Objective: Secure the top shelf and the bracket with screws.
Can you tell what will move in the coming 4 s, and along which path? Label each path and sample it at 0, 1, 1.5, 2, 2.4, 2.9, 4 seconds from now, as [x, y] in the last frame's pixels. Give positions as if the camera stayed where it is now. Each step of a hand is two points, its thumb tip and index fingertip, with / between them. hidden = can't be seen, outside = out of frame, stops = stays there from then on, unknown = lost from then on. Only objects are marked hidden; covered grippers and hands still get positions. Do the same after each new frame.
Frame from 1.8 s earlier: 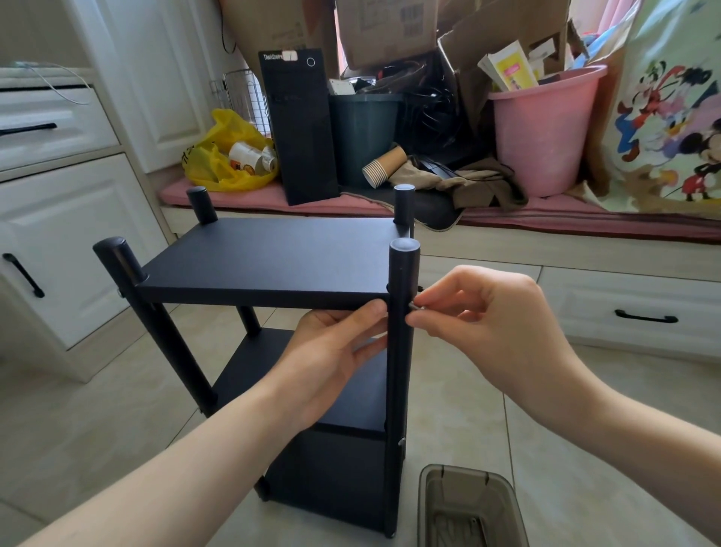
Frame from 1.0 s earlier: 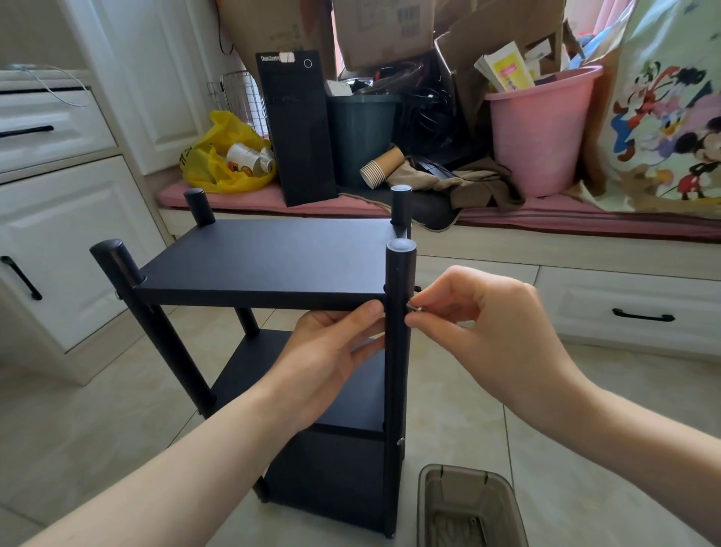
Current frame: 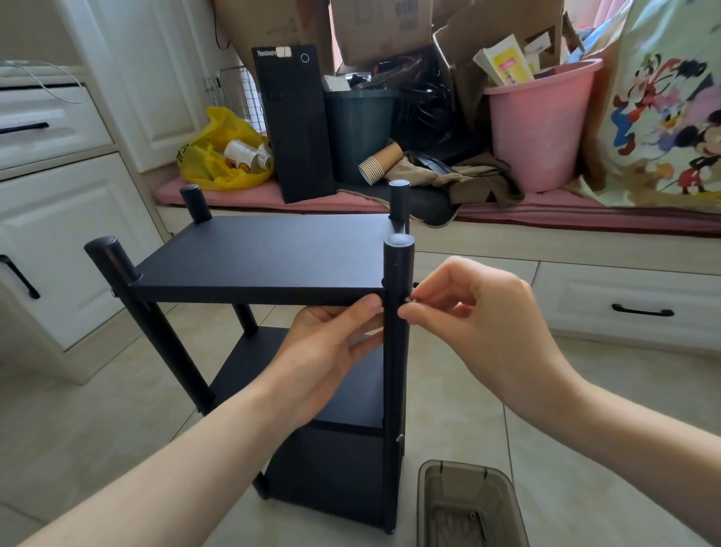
black three-tier shelf rack: [306, 364] [305, 360] [305, 361] [306, 363] [307, 362] [307, 362] [333, 383]
left hand: [381, 289]/[399, 282] [373, 283]/[394, 275] [375, 288]/[396, 279] [406, 291]/[371, 256] [406, 289]/[386, 261] [405, 289]/[386, 255] [399, 284]/[380, 259]
right hand: [398, 311]/[415, 304] [408, 296]/[411, 298] [400, 291]/[398, 249] [400, 293]/[388, 247] [408, 282]/[395, 247] [389, 262]/[369, 276] [450, 470]/[457, 486]

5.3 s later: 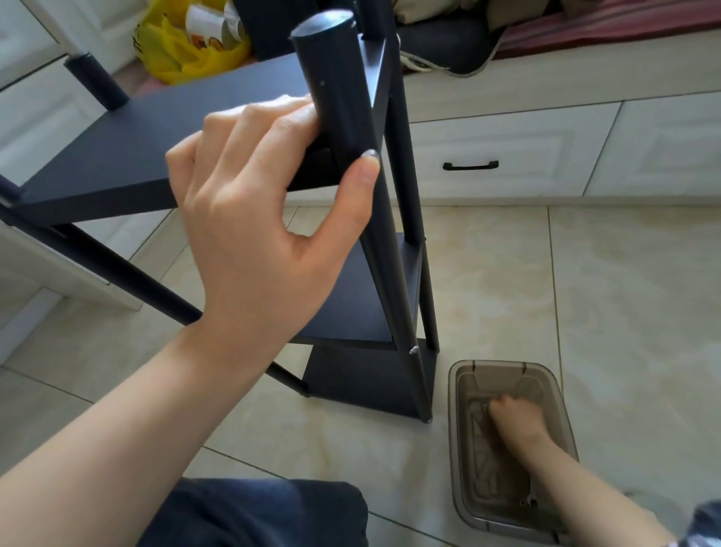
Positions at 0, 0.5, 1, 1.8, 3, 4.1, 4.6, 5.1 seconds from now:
black three-tier shelf rack: [332, 288] [330, 289] [321, 305] [298, 285] [253, 260] [378, 321] [374, 324] [363, 317]
small silver screw: [372, 155] [373, 154] [374, 158] hidden hidden [262, 386] [261, 390] [254, 392]
translucent gray plastic container: [509, 448] [537, 435] [427, 413] stops
left hand: [352, 136]/[333, 130] [352, 135]/[335, 128] [359, 141]/[338, 128] [399, 122]/[366, 131] [109, 54]/[112, 63] [260, 392]/[251, 371] [262, 389]/[250, 394] [267, 393]/[241, 394]
right hand: [508, 414]/[498, 407] [522, 390]/[515, 388] [495, 368]/[491, 377] [425, 237]/[406, 250] [288, 87]/[282, 109] [327, 305]/[334, 311] [301, 315]/[316, 323] [288, 321]/[301, 332]

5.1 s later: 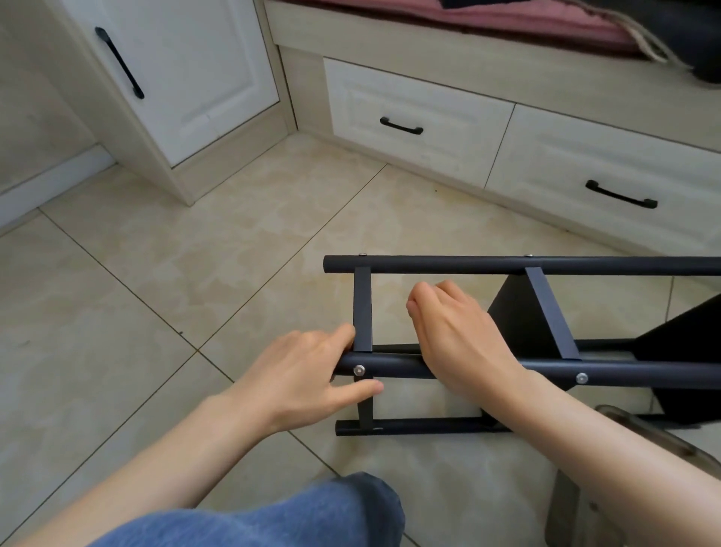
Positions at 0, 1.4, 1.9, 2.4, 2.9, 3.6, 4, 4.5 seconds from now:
black three-tier shelf rack: [532, 338] [525, 335] [523, 332] [500, 342] [501, 339] [502, 336] stops
small silver screw: [358, 370] [359, 372] [358, 378] [354, 402] [354, 405] [352, 407] stops
left hand: [377, 379]/[338, 364] [373, 378]/[346, 361] [374, 381]/[379, 311] [373, 398]/[372, 335] [372, 398]/[365, 333] [373, 396]/[365, 340] [374, 399]/[366, 343] [373, 402]/[365, 342]
right hand: [415, 301]/[425, 319] [378, 235]/[381, 253] [371, 238]/[375, 251] [397, 244]/[392, 263] [366, 376]/[365, 384] [355, 372]/[354, 389] [350, 381]/[356, 401] [354, 386]/[357, 399]

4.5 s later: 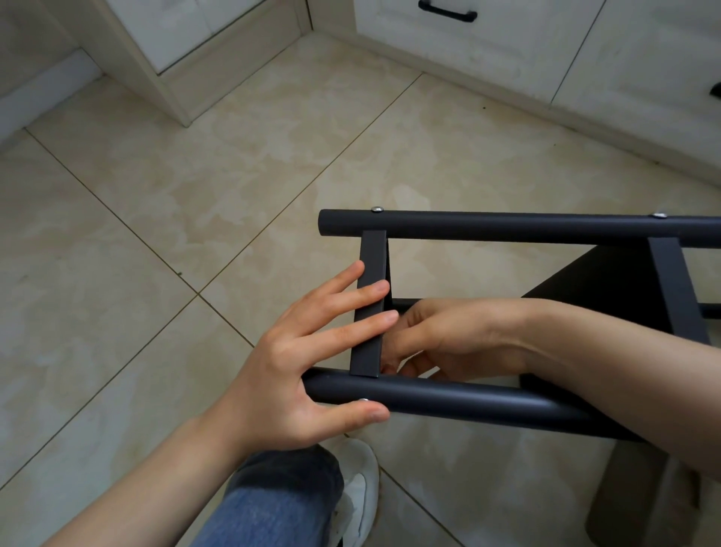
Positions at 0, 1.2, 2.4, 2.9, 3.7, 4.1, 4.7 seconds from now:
right hand: [368, 361]/[372, 381] [367, 360]/[368, 378] [374, 356]/[385, 370] [372, 360]/[385, 372] [373, 357]/[379, 379] [376, 361]/[365, 367] [373, 358]/[372, 374]

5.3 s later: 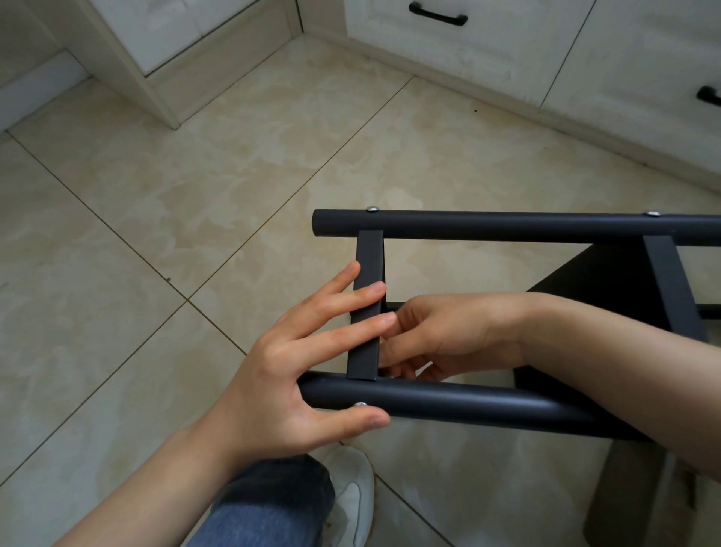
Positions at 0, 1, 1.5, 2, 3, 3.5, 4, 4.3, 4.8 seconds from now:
black three-tier shelf rack: [613, 305] [613, 306] [611, 306] [640, 345] [671, 376] [701, 367] outside hidden hidden
small silver screw: [359, 404] [359, 404] [360, 403] [360, 400] [375, 361] [383, 338] [457, 30] hidden hidden
left hand: [393, 397]/[385, 308] [392, 396]/[386, 309] [393, 397]/[387, 309] [390, 406]/[390, 312] [377, 389]/[339, 306] [384, 337]/[369, 258] outside unknown
right hand: [368, 364]/[366, 379] [365, 362]/[363, 383] [367, 363]/[366, 382] [399, 365]/[405, 394] [546, 392]/[522, 396] [592, 348]/[522, 325] outside/[647, 160] outside unknown

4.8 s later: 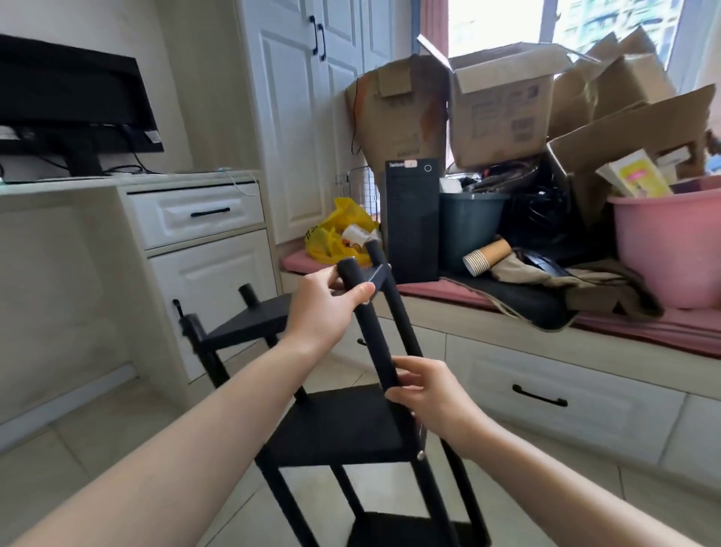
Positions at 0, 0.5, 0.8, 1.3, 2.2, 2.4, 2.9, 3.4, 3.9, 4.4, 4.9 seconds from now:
black three-tier shelf rack: [344, 423] [377, 464] [384, 480] [414, 465] [407, 497] [404, 496] [409, 485] [413, 480] [410, 472] [424, 447] [427, 466]
black hex key: hidden hidden hidden hidden hidden hidden hidden [526, 400] [526, 401] [527, 403] [533, 414]
left hand: [371, 282]/[365, 285] [391, 330]/[386, 312] [402, 360]/[395, 341] [384, 374]/[388, 345] [311, 368]/[319, 336] [309, 370]/[315, 338] [399, 467]/[384, 446] [453, 477]/[457, 465] [432, 476]/[436, 460] [360, 407]/[361, 399] [327, 369]/[328, 357]
right hand: [390, 394]/[376, 364] [468, 385]/[482, 372] [471, 389]/[466, 379] [486, 399]/[483, 386] [422, 490]/[437, 465] [419, 490]/[431, 463] [486, 407]/[486, 395] [493, 348]/[509, 335] [497, 356]/[500, 347] [530, 374]/[531, 356] [538, 425]/[533, 407]

